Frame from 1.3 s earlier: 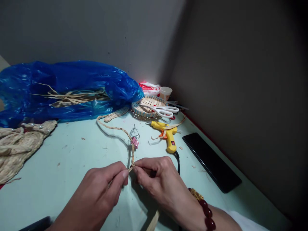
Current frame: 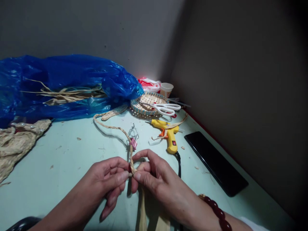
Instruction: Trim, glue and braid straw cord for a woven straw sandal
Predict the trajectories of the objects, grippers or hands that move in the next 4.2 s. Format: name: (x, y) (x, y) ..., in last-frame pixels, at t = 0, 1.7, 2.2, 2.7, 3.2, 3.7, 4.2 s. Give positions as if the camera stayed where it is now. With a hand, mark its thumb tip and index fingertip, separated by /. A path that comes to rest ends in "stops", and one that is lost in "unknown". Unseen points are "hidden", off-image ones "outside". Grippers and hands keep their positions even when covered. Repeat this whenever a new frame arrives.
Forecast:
braided straw cord: (131, 157) hidden hidden (126, 158) (124, 160) (120, 162) (121, 162)
flat straw strip: (169, 128) (169, 128) (168, 127) (170, 171) hidden (112, 210) outside

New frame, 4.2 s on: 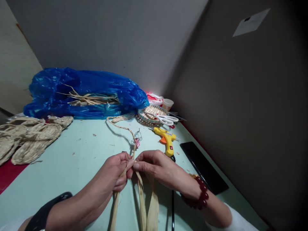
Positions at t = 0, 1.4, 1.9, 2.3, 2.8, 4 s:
left hand: (137, 157)/(132, 166) (135, 161)/(130, 170) (126, 154)/(125, 162) (126, 176)/(123, 174) (130, 175)/(126, 158) (134, 162)/(137, 162)
right hand: (134, 163)/(137, 173) (132, 162)/(137, 174) (133, 161)/(132, 168) (135, 161)/(137, 170) (137, 158)/(137, 171) (139, 159)/(134, 168)

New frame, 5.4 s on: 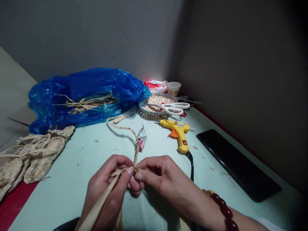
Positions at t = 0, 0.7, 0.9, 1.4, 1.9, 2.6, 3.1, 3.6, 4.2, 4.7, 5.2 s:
left hand: (134, 165)/(133, 170) (133, 172)/(133, 172) (134, 179)/(134, 175) (131, 162)/(133, 171) (135, 171)/(130, 182) (134, 174)/(132, 183) (133, 193)/(143, 188) unknown
right hand: (137, 173)/(135, 188) (140, 171)/(141, 183) (139, 171)/(143, 186) (139, 171)/(141, 183) (140, 172)/(144, 184) (141, 173)/(144, 184) (138, 173)/(139, 185) (133, 172)/(136, 184) (143, 168)/(148, 187) (145, 170)/(146, 186) (147, 172)/(151, 188)

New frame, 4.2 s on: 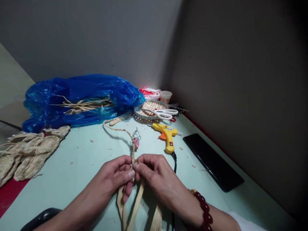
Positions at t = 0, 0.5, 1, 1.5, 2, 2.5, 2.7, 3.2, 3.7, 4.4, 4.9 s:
braided straw cord: (133, 154) (133, 155) (134, 156) (132, 156) (132, 156) (126, 156) (127, 156) (128, 158) (129, 157) stops
left hand: (139, 168)/(137, 172) (139, 172)/(139, 172) (133, 170)/(134, 179) (137, 164)/(128, 181) (135, 166)/(128, 180) unknown
right hand: (135, 163)/(138, 179) (136, 166)/(137, 178) (138, 167)/(141, 180) (145, 174)/(146, 185) (133, 188)/(127, 191) (125, 181)/(127, 177) (126, 171)/(125, 179) (130, 169)/(131, 184) (129, 169)/(128, 181) (131, 170)/(140, 185) (129, 169)/(131, 183)

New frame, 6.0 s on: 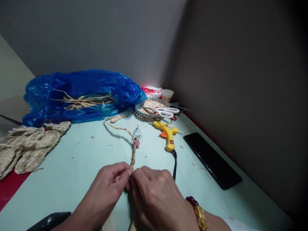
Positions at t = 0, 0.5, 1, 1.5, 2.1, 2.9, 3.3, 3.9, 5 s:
left hand: (137, 170)/(130, 185) (138, 170)/(134, 180) (133, 169)/(133, 176) (130, 169)/(127, 165) (132, 173)/(123, 185) (126, 197)/(132, 182) (128, 209)/(138, 196) (136, 172)/(132, 174) (135, 174)/(130, 183)
right hand: (139, 188)/(135, 187) (119, 207)/(124, 211) (126, 174)/(125, 182) (128, 172)/(128, 181) (135, 173)/(137, 179) (129, 172)/(130, 184) (126, 168)/(130, 173) (130, 170)/(129, 175) (132, 199)/(132, 195)

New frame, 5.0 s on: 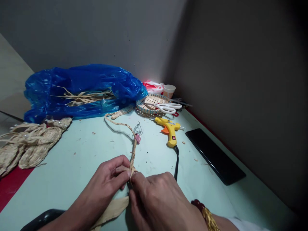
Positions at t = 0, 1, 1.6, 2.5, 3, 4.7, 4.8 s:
left hand: (137, 169)/(132, 178) (134, 168)/(132, 175) (132, 169)/(129, 177) (132, 172)/(133, 177) (137, 169)/(132, 175) (124, 168)/(125, 170) (131, 166)/(131, 165)
right hand: (134, 193)/(134, 189) (155, 173)/(147, 185) (138, 179)/(136, 182) (132, 168)/(138, 182) (137, 172)/(141, 182) (135, 167)/(135, 175) (134, 166)/(135, 174)

